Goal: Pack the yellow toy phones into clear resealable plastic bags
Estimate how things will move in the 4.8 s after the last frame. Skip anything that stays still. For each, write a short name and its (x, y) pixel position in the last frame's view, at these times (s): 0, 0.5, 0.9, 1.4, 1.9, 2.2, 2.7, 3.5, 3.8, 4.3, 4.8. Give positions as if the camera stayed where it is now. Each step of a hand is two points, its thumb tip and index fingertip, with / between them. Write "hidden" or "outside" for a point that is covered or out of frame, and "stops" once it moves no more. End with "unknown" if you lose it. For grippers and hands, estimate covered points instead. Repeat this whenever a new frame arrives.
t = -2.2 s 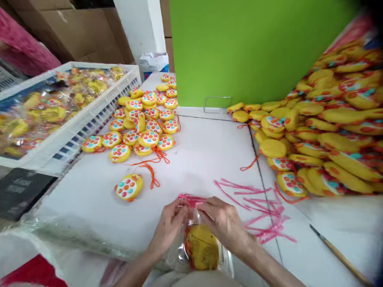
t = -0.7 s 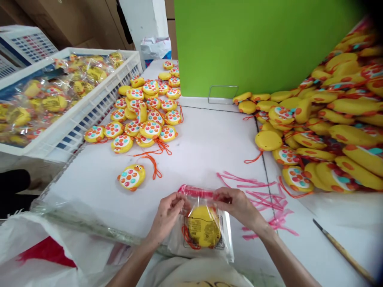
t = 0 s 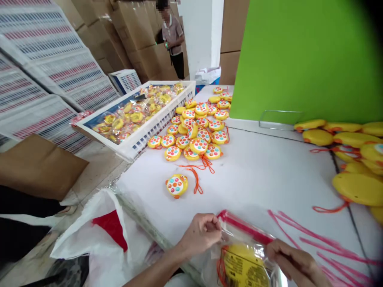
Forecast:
yellow toy phone: (244, 269) (147, 130) hidden hidden hidden hidden hidden hidden hidden hidden hidden
clear plastic bag: (244, 260) (136, 129) hidden hidden hidden hidden hidden hidden hidden hidden hidden
yellow toy phone: (177, 185) (177, 185) (180, 187) (199, 198) (233, 220) (272, 222) (281, 239) (267, 232) (264, 243) (261, 247) (247, 277)
clear plastic bag: hidden (244, 264) (244, 264) (244, 264) (244, 264) (244, 264) (244, 264) (253, 271) (254, 273) (252, 273) (248, 269)
left hand: (218, 235)/(221, 236) (136, 152)/(126, 142) (181, 182)/(174, 173) (196, 190)/(196, 189) (220, 198)/(229, 206) (252, 254)/(255, 243) (256, 256)/(258, 259) (250, 249)/(256, 253) (237, 241)/(245, 249) (236, 222)/(233, 230) (239, 225)/(238, 229)

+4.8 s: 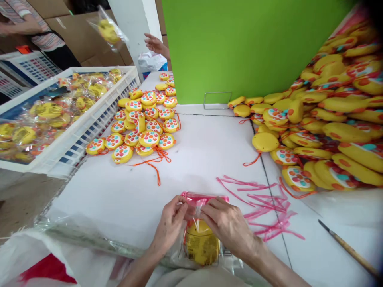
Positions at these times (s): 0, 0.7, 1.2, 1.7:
pink seal strip: (195, 203) (237, 209) (263, 213) hidden
left hand: (190, 203)/(192, 206) (190, 211)/(197, 214) (184, 205)/(188, 209) (183, 208)/(184, 211)
right hand: (204, 213)/(206, 221) (198, 203)/(197, 208) (280, 212)/(283, 212) (213, 210)/(217, 213)

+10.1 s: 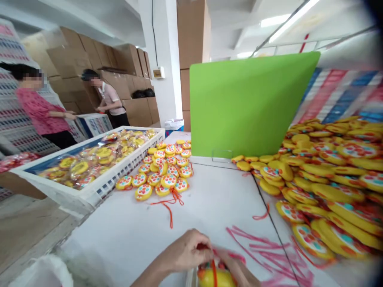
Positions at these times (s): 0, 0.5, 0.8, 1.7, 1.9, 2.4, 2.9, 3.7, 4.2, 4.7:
yellow toy phone: (215, 278) (232, 246) (240, 231) (226, 240) (220, 241) (226, 255) outside outside stops
pink seal strip: hidden hidden hidden hidden hidden hidden (212, 251) (238, 236) hidden hidden
left hand: (214, 256)/(213, 264) (213, 241)/(214, 252) (225, 278)/(226, 264) (225, 275)/(229, 266) (225, 276)/(228, 274) (204, 243)/(206, 248) (207, 244)/(211, 253) (203, 253)/(206, 258) (201, 253)/(201, 258) (197, 255)/(197, 261)

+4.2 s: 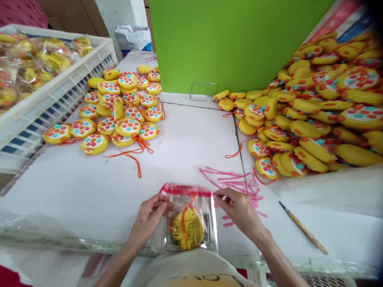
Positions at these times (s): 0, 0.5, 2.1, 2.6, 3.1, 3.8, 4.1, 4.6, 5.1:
yellow toy phone: (128, 127) (128, 127) (123, 136) (190, 178) (194, 177) (207, 210) (207, 181) (191, 197) (187, 227)
clear plastic bag: hidden hidden (204, 209) (204, 209) (204, 209) (204, 209) (211, 214) (209, 212) (208, 220)
left hand: (170, 202)/(171, 204) (166, 203)/(167, 206) (123, 138)/(115, 129) (182, 181)/(184, 165) (185, 207)/(189, 202) (188, 208)/(195, 203) (186, 205)/(190, 207) (167, 203)/(172, 199) (173, 192)/(174, 199)
right hand: (219, 197)/(216, 195) (206, 202)/(204, 205) unknown

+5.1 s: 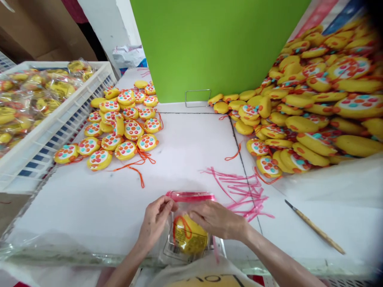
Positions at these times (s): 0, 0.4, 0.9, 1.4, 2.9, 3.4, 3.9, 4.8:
yellow toy phone: (190, 234) (182, 232) (181, 239) (185, 233) (182, 234) hidden hidden hidden
clear plastic bag: (188, 228) (176, 234) (158, 252) (159, 245) (183, 227) hidden hidden hidden
yellow toy phone: hidden hidden hidden hidden hidden hidden (245, 145) (193, 188)
left hand: (174, 200)/(176, 207) (169, 204)/(170, 204) (170, 208)/(176, 210) (168, 208)/(171, 209) (162, 216)/(155, 224) unknown

